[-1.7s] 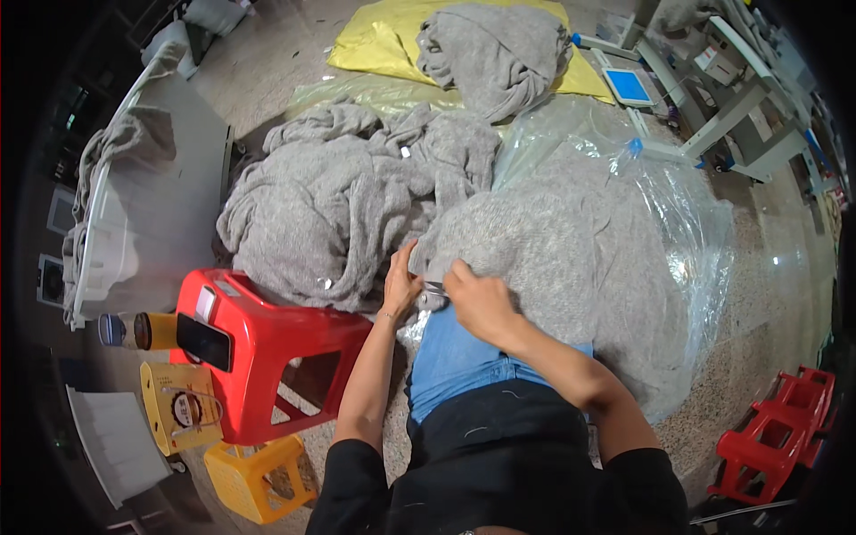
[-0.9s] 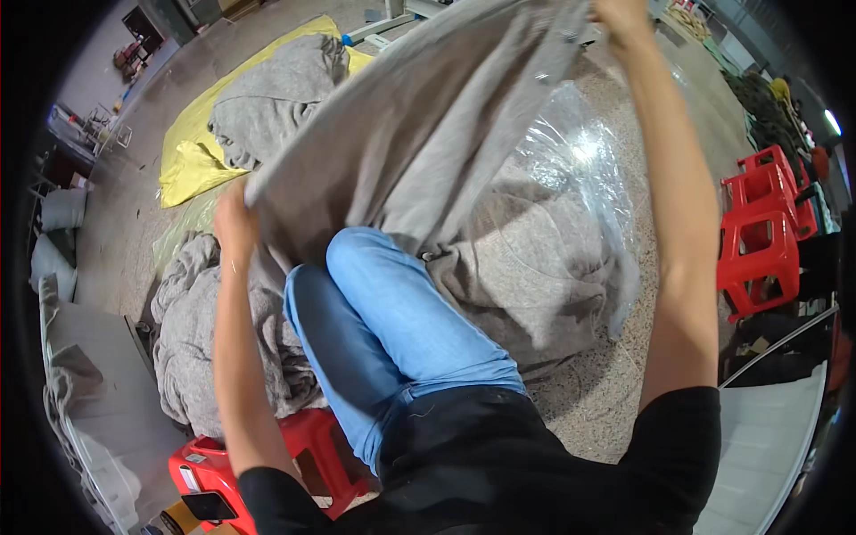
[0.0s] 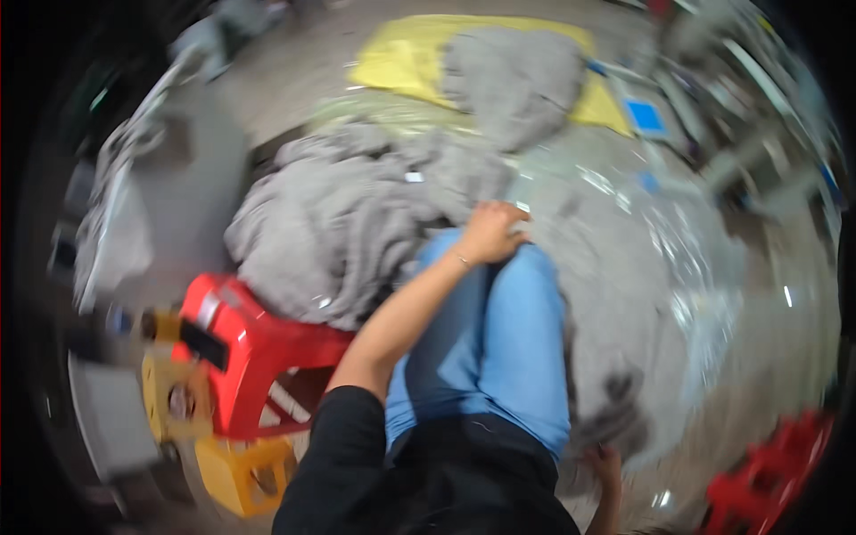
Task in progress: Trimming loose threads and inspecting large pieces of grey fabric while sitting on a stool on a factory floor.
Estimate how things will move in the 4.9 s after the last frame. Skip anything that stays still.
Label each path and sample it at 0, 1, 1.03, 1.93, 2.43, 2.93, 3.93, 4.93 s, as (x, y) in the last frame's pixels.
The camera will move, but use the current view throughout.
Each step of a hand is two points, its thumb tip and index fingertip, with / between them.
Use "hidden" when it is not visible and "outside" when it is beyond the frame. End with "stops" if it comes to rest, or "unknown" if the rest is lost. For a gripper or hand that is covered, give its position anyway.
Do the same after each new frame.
grey knit cardigan: (595, 321) (615, 338) stops
grey knit cardigan: (308, 238) (307, 255) (309, 258) (339, 190) outside (497, 284) (501, 283) (490, 291)
small dark thread snips: hidden (541, 335) (544, 336) (436, 260) hidden hidden (525, 358) (448, 328)
left hand: (512, 239)/(512, 222) (352, 262)/(346, 257) (328, 254)/(322, 248) outside/(337, 3) unknown
right hand: (585, 450)/(587, 454) (523, 329)/(519, 329) (527, 333)/(522, 333) (416, 261)/(431, 235) (651, 141)/(663, 99) (584, 305)/(591, 282) (513, 351)/(513, 337) (447, 329)/(447, 335)

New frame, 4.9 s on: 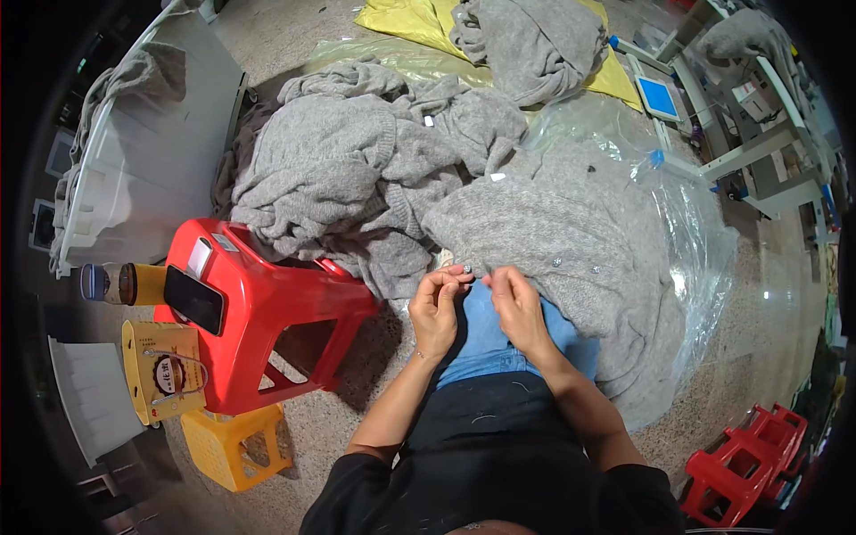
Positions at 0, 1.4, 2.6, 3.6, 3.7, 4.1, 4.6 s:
grey knit cardigan: (528, 241) (545, 236) (543, 243) (534, 251) stops
small dark thread snips: (490, 274) (540, 293) (563, 329) (491, 299) (490, 298) (488, 296) (505, 284)
left hand: (453, 280)/(458, 280) (493, 285)/(513, 274) (494, 287)/(492, 282) (484, 303)/(483, 303) (481, 302)/(480, 302) (480, 305)/(477, 306) (470, 292)/(468, 292)
right hand: (491, 275)/(486, 281) (553, 292)/(530, 309) (542, 324)/(545, 323) (503, 294)/(500, 320) (502, 294)/(498, 321) (497, 297)/(495, 323) (510, 287)/(503, 303)

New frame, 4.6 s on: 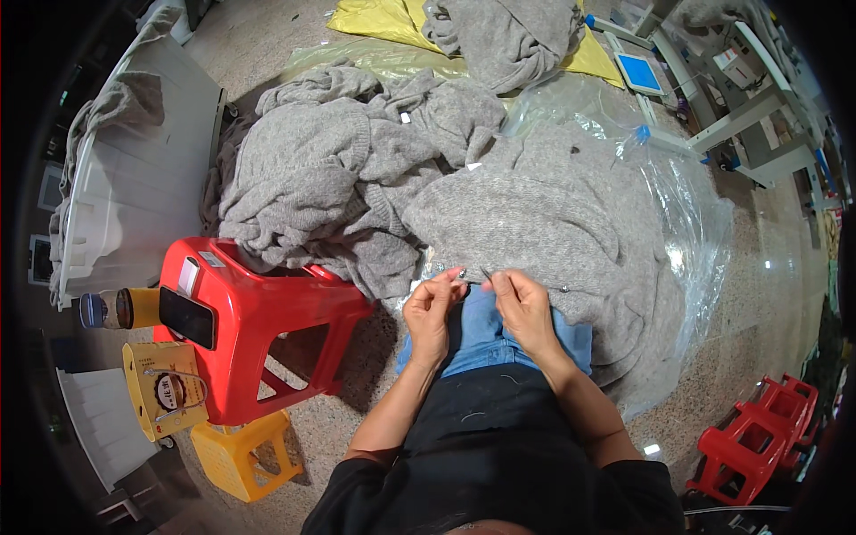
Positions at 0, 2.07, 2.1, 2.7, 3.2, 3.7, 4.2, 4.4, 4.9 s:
small dark thread snips: (486, 276) (467, 281) (467, 281) (474, 275) (567, 268) (556, 274) (510, 309) (507, 308) (523, 299)
left hand: (452, 286)/(450, 286) (444, 284)/(440, 281) (444, 285)/(440, 281) (435, 279)/(433, 277) (505, 283)/(503, 268) (497, 273)/(499, 268) (496, 301)/(497, 299) (494, 303)/(494, 300) (478, 299)/(478, 297)
right hand: (491, 278)/(486, 295) (478, 273)/(474, 303) (476, 273)/(473, 303) (486, 272)/(484, 299) (583, 259)/(551, 274) (570, 266)/(542, 285) (524, 309)/(515, 335) (517, 308)/(510, 336) (537, 297)/(521, 324)

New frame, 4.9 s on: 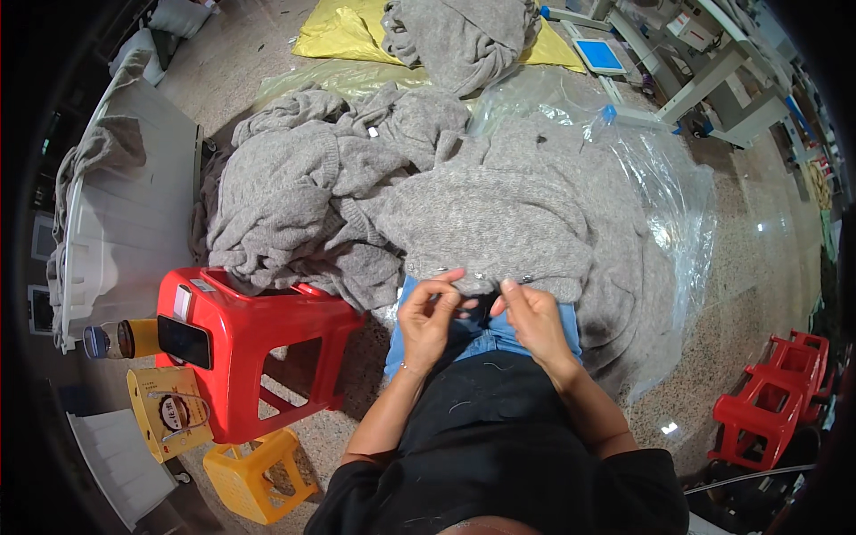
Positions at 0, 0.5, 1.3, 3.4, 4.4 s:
grey knit cardigan: (487, 227) (490, 226) (497, 229) (670, 232) (613, 231)
small dark thread snips: (499, 286) (574, 256) (563, 284) hidden (570, 247)
left hand: (455, 292)/(454, 290) (358, 282)/(353, 279) (513, 282)/(510, 265) (550, 125)/(577, 124) (399, 258)/(390, 254)
right hand: (511, 282)/(501, 312) (585, 253)/(561, 267) (545, 284)/(547, 280) (699, 455)/(711, 442) (553, 241)/(546, 239)

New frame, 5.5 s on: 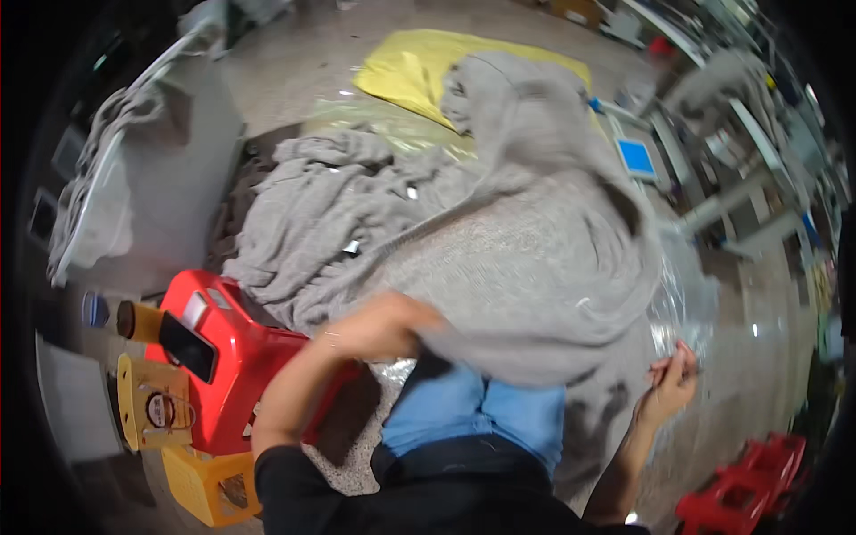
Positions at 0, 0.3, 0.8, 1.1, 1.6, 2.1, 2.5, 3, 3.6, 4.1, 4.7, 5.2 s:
grey knit cardigan: (522, 261) (499, 314) (536, 319) (510, 350) (489, 344) (500, 345) (496, 348) (495, 348) (496, 342) (502, 338) (501, 338) (497, 344)
small dark thread snips: (597, 375) (604, 381) (572, 416) (549, 438) (515, 419) (439, 357) (434, 369) (427, 384) (433, 378) (485, 359) (456, 374) (438, 385)
left hand: (398, 337)/(421, 331) (378, 330)/(387, 303) (470, 241)/(486, 236) (399, 312)/(405, 303) (403, 344)/(398, 327) (411, 358)/(417, 342) (402, 358)/(404, 357) (407, 372)/(411, 372) (403, 377)/(409, 378) (390, 361)/(394, 357) (419, 367)/(419, 364) (427, 381)/(427, 377)
right hand: (674, 354)/(670, 344) (599, 372)/(606, 357) (624, 352)/(630, 341) (548, 443)/(551, 435) (501, 413)/(501, 405) (428, 357)/(435, 348) (409, 369)/(416, 369) (439, 378)/(431, 405) (440, 375)/(432, 400) (471, 364)/(471, 366) (460, 375)/(450, 389) (447, 385)/(444, 407)

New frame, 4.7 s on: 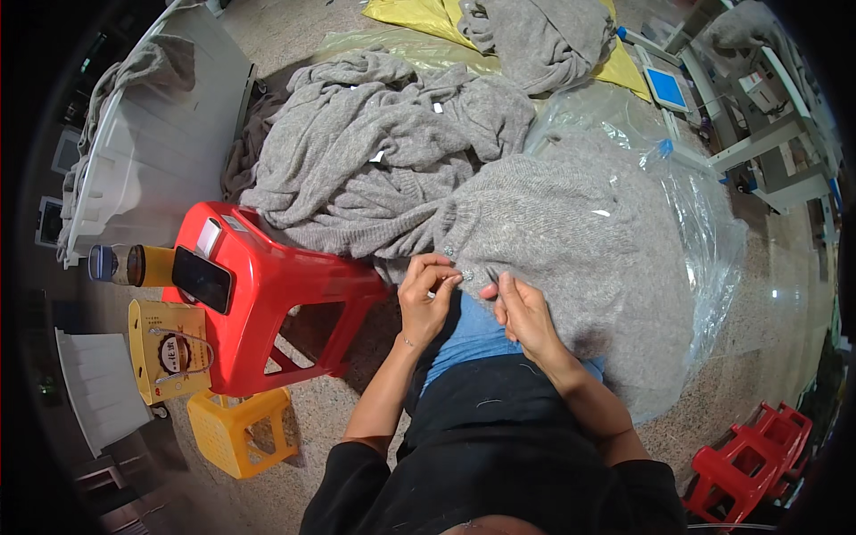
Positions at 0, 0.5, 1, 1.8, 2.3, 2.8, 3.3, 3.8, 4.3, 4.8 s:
small dark thread snips: (494, 280) (475, 292) (479, 289) (535, 288) (524, 289) (525, 285) (476, 314) (472, 313) (476, 313) (537, 317)
left hand: (454, 275)/(454, 270) (463, 288)/(463, 283) (466, 292)/(466, 287) (481, 310)/(482, 300) (477, 305)/(476, 304) (479, 302)/(481, 301) (451, 304)/(451, 301) (453, 310)/(454, 310) (448, 308)/(451, 311) (478, 294)/(489, 284)
right hand: (498, 280)/(487, 298) (485, 291)/(481, 318) (489, 288)/(484, 312) (546, 269)/(523, 292) (537, 281)/(515, 305) (537, 281)/(517, 303) (491, 317)/(490, 344) (482, 312)/(483, 340) (485, 313)/(488, 340) (534, 337)/(541, 305)

